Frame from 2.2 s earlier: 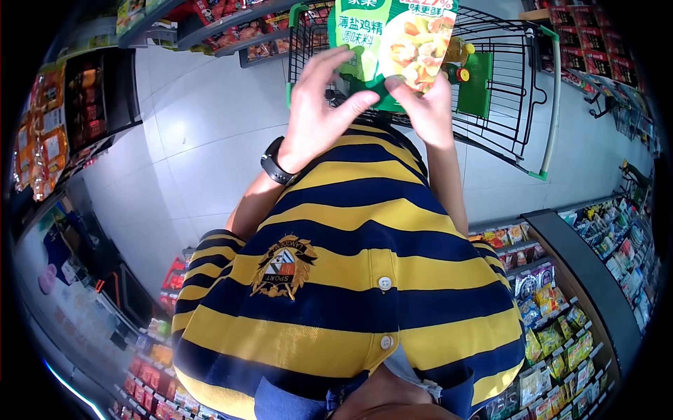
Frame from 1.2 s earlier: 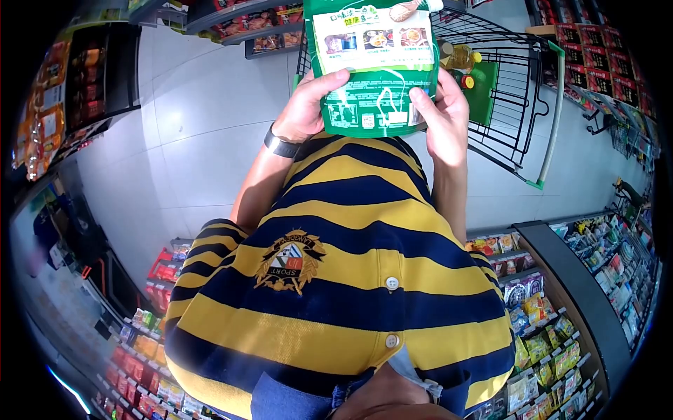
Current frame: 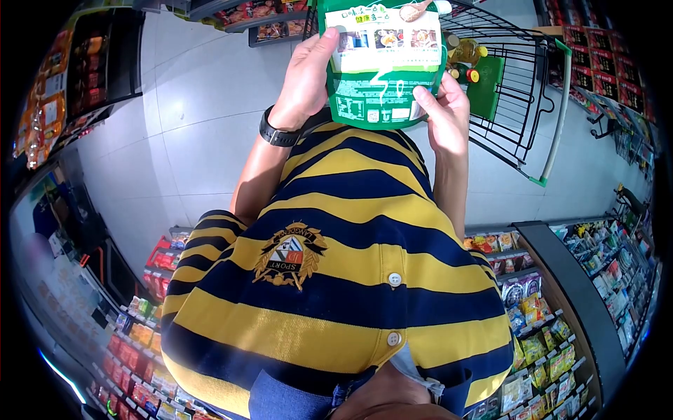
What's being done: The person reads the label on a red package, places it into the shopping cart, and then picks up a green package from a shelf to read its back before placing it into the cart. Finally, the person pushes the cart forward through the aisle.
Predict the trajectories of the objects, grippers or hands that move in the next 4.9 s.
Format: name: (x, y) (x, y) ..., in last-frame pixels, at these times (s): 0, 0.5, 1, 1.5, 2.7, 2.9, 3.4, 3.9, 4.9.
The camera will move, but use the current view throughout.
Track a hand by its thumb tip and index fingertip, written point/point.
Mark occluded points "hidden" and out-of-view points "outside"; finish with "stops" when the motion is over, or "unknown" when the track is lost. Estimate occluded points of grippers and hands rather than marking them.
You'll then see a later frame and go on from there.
green seasoning pouch: (383, 56) (387, 57) (403, 66) (403, 62) (402, 67) (401, 68) (400, 64) (402, 63) (399, 69)
left hand: (328, 30)/(355, 31) (338, 32)/(357, 32) (360, 33)/(378, 38) (362, 29)/(378, 35) (361, 32)/(377, 38) (359, 32)/(376, 37) (359, 29)/(375, 34) (362, 28)/(378, 34) (377, 42)/(389, 51)
right hand: (417, 89)/(420, 69) (416, 93)/(421, 71) (464, 67)/(441, 52) (462, 60)/(437, 47) (462, 67)/(438, 53) (462, 67)/(437, 53) (460, 63)/(436, 49) (461, 62)/(435, 49) (452, 64)/(431, 53)

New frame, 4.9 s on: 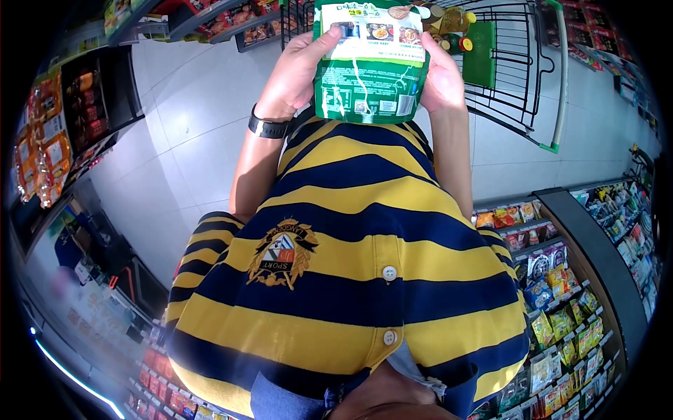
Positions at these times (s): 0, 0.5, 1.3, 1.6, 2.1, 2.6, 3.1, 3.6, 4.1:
right hand: (428, 35)/(404, 27) (428, 37)/(404, 27) (422, 37)/(401, 27) (423, 38)/(401, 29) (417, 40)/(397, 33) (418, 43)/(397, 36) (415, 42)/(397, 36) (411, 38)/(395, 31) (412, 34)/(401, 23)

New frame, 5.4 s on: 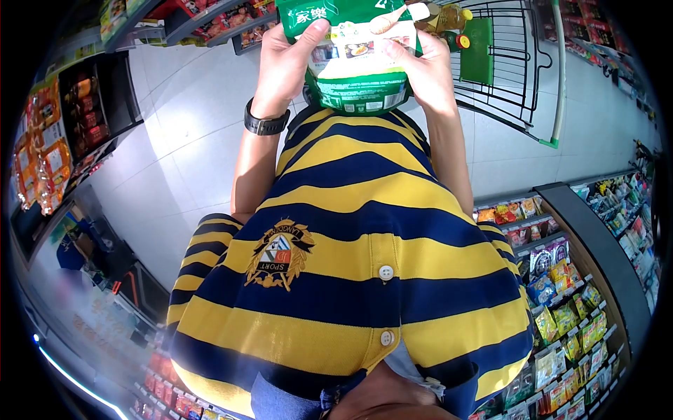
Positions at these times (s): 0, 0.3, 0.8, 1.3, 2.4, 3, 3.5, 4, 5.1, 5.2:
left hand: (321, 26)/(328, 18) (319, 23)/(327, 17) (319, 24)/(327, 16) (324, 23)/(333, 17) (333, 28)/(343, 23) (326, 30)/(335, 25) (330, 25)/(341, 21) (333, 19)/(342, 15) (326, 22)/(337, 18) (327, 22)/(337, 18)

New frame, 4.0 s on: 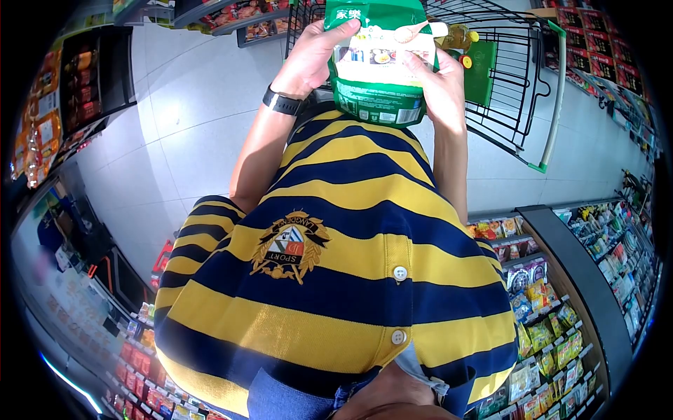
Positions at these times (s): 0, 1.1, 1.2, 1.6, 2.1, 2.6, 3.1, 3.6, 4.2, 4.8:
green seasoning pouch: (380, 59) (372, 61) (373, 61) (373, 59) (374, 58) (395, 52) (395, 56) (370, 72) (371, 64) (360, 37)
left hand: (354, 25)/(363, 22) (347, 27)/(357, 25) (348, 27)/(357, 24) (347, 26)/(357, 24) (311, 13)/(346, 13) (382, 59)/(412, 72) (353, 41)/(343, 29) (321, 53)/(326, 56) (339, 46)/(346, 55) (340, 26)/(332, 31)

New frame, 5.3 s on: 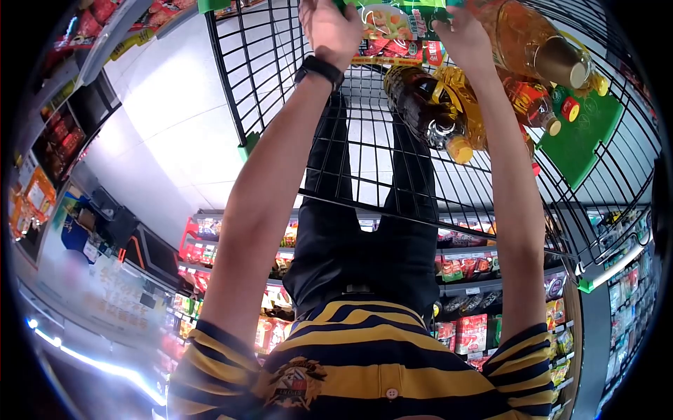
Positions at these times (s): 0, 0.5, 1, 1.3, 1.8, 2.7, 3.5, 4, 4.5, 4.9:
black wire shopping cart with green trim: (431, 105) (431, 105) (431, 105) (431, 105) (431, 105) (431, 105) (431, 105) (431, 105) (431, 105) (451, 95)
left hand: (354, 4)/outside (419, 110)/(420, 100) (393, 97)/(391, 95) (403, 103)/(402, 96) (358, 96)/(357, 89) (353, 91)/(347, 87) (376, 117)/(379, 104) (382, 129)/(386, 118) (392, 184)/(382, 160) (377, 207)/(371, 183)
right hand: (435, 25)/(454, 11) (351, 136)/(329, 102) (337, 122)/(329, 102) (341, 128)/(327, 109) (325, 146)/(324, 95) (326, 148)/(316, 107) (321, 150)/(320, 116) (320, 173)/(317, 132) (366, 201)/(376, 151) (620, 231)/(635, 247)

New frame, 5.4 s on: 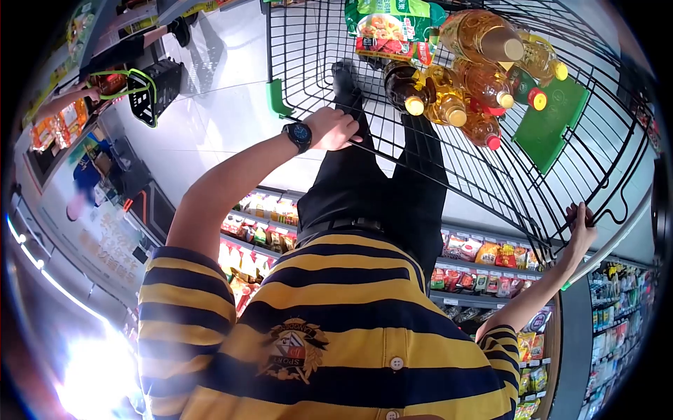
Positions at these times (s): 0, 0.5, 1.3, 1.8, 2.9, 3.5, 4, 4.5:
black wire shopping cart with green trim: (447, 89) (447, 92) (453, 94) (451, 100) (461, 104) (460, 93) (469, 94) (474, 86)
left hand: (355, 141)/(347, 128) (355, 136)/(347, 128) (352, 135)/(354, 129) (354, 141)/(359, 136) (371, 139)/(365, 130) (368, 138)/(360, 130) (366, 140)/(358, 134) (364, 140)/(355, 134)
right hand: (583, 203)/(578, 204) (582, 199)/(591, 211) (295, 141)/(304, 122) (294, 145)/(305, 123) (600, 209)/(616, 226) (581, 200)/(582, 201) (577, 201)/(577, 201) (577, 202)/(577, 198)

